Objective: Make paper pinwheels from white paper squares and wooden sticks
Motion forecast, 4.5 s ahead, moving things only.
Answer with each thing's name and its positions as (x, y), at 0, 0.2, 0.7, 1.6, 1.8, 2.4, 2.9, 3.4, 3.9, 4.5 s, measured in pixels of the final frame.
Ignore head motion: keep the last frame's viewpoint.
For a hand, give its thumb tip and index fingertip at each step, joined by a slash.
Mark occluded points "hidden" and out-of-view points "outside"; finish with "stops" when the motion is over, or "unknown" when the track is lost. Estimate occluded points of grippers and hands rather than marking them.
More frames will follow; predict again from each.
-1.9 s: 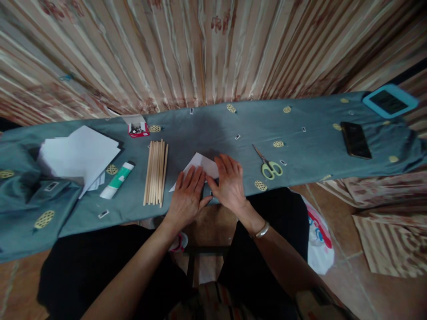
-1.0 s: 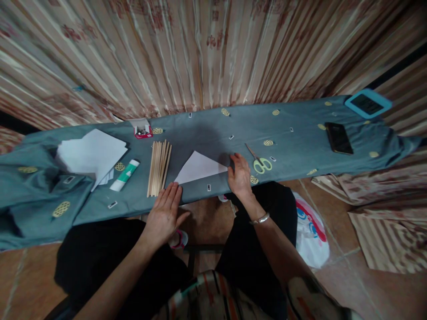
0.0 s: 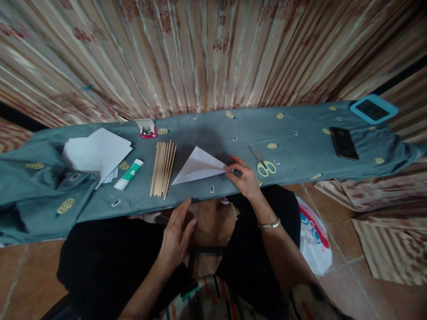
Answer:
creased white paper square: (199, 166) (201, 162) (204, 177) (190, 153) (189, 153) (195, 163) (176, 136) (186, 144) (189, 146) (190, 147)
green-handled scissors: (262, 164) (262, 164) (262, 164) (256, 164) (250, 165) (220, 183) (227, 174) (220, 180) stops
left hand: (193, 218)/(192, 200) (174, 202)/(187, 195) (186, 192)/(188, 195) (171, 160)/(168, 172) (173, 159)/(173, 164) (181, 163)/(182, 164) (163, 150)/(162, 152) (172, 156)/(172, 154) (175, 158)/(175, 157) (175, 159)/(175, 158)
right hand: (227, 173)/(225, 172) (229, 174)/(229, 173) (234, 174)/(233, 174) (258, 169)/(259, 166) (252, 169)/(254, 165) (220, 188)/(220, 183) (228, 179)/(218, 173) (222, 191)/(211, 183) (220, 191)/(211, 185) (220, 195)/(212, 185)

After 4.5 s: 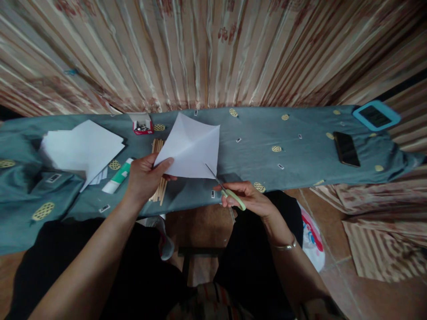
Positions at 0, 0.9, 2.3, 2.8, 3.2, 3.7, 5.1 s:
creased white paper square: (191, 148) (195, 154) (198, 156) (200, 158) (200, 158) (196, 152) (201, 157)
left hand: (174, 161)/(174, 159) (179, 163)/(178, 162) (183, 165)/(181, 168) (185, 168)/(184, 168) (186, 168)/(184, 168) (182, 167)/(181, 166) (187, 169)/(184, 171)
right hand: (224, 204)/(214, 191) (221, 203)/(213, 191) (221, 202)/(219, 199) stops

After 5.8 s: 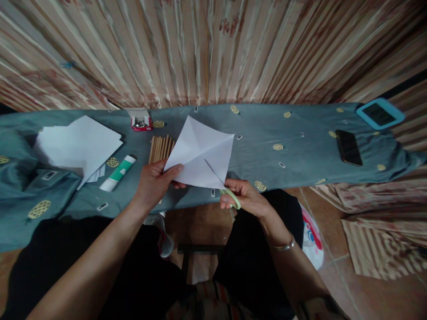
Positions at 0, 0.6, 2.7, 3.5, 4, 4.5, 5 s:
creased white paper square: (201, 154) (198, 160) (168, 138) (181, 142) stops
green-handled scissors: (225, 187) (260, 161) (212, 196) stops
left hand: (186, 167)/(183, 168) (179, 169)/(178, 169) (182, 161)/(181, 158) (187, 166)/(186, 161) (187, 166)/(185, 161) stops
right hand: (218, 200)/(219, 198) (253, 169)/(247, 159) (202, 210)/(205, 205) (204, 205)/(204, 203) (205, 206)/(205, 203) stops

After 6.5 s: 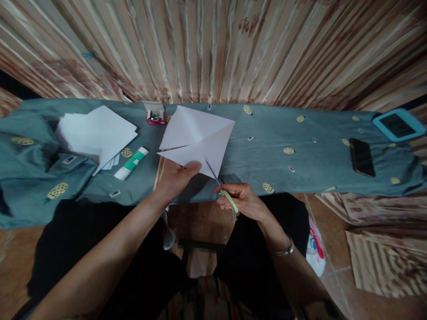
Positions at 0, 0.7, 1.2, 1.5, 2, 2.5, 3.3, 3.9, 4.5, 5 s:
creased white paper square: (198, 141) (201, 144) (202, 145) (204, 148) (204, 148) (205, 149) (207, 152) (208, 153) (207, 153) (199, 145)
left hand: (201, 164)/(196, 160) (206, 167)/(201, 160) (206, 167)/(201, 159) (209, 171)/(202, 159) (209, 170)/(203, 157) (209, 172)/(207, 162) (210, 174)/(207, 165) (212, 175)/(207, 167) (212, 176)/(208, 166) (204, 167)/(200, 159)

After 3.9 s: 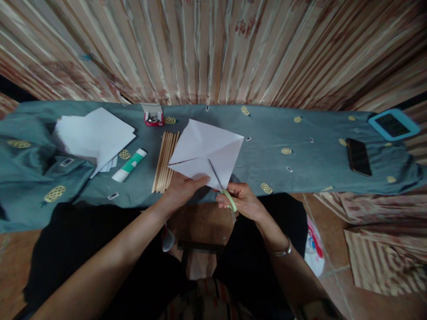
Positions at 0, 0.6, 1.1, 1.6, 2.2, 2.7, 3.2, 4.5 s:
creased white paper square: (206, 155) (206, 155) (197, 146) (198, 148) (217, 168) (215, 160) (211, 155) (196, 142)
green-handled scissors: (223, 189) (224, 189) (225, 192) (261, 167) (266, 163) (260, 165) (259, 168) (236, 191)
left hand: (210, 177)/(206, 168) (211, 177)/(206, 167) (203, 168)/(199, 160) (200, 170)/(195, 157) (207, 189)/(209, 180) (209, 172)/(204, 164) (211, 172)/(207, 165) (193, 157)/(187, 149)
right hand: (214, 202)/(212, 194) (214, 202)/(213, 195) (217, 206)/(215, 198) (258, 168)/(248, 166) (249, 169)/(252, 162) (242, 172)/(247, 162) (241, 173)/(247, 162) (233, 206)/(224, 198)

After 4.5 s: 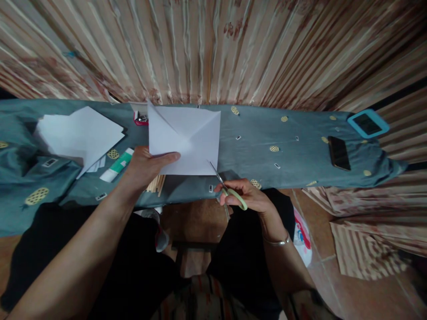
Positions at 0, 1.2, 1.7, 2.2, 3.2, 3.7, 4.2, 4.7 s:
creased white paper square: (185, 140) (188, 143) (188, 143) (188, 143) (193, 150) (196, 153) (198, 156) (199, 158)
left hand: (182, 155)/(176, 148) (183, 159)/(178, 151) (182, 159)/(179, 152) (183, 158)/(179, 150) (187, 163)/(183, 158) (191, 168)/(187, 159) (192, 170)/(189, 163) (191, 172)/(188, 166)

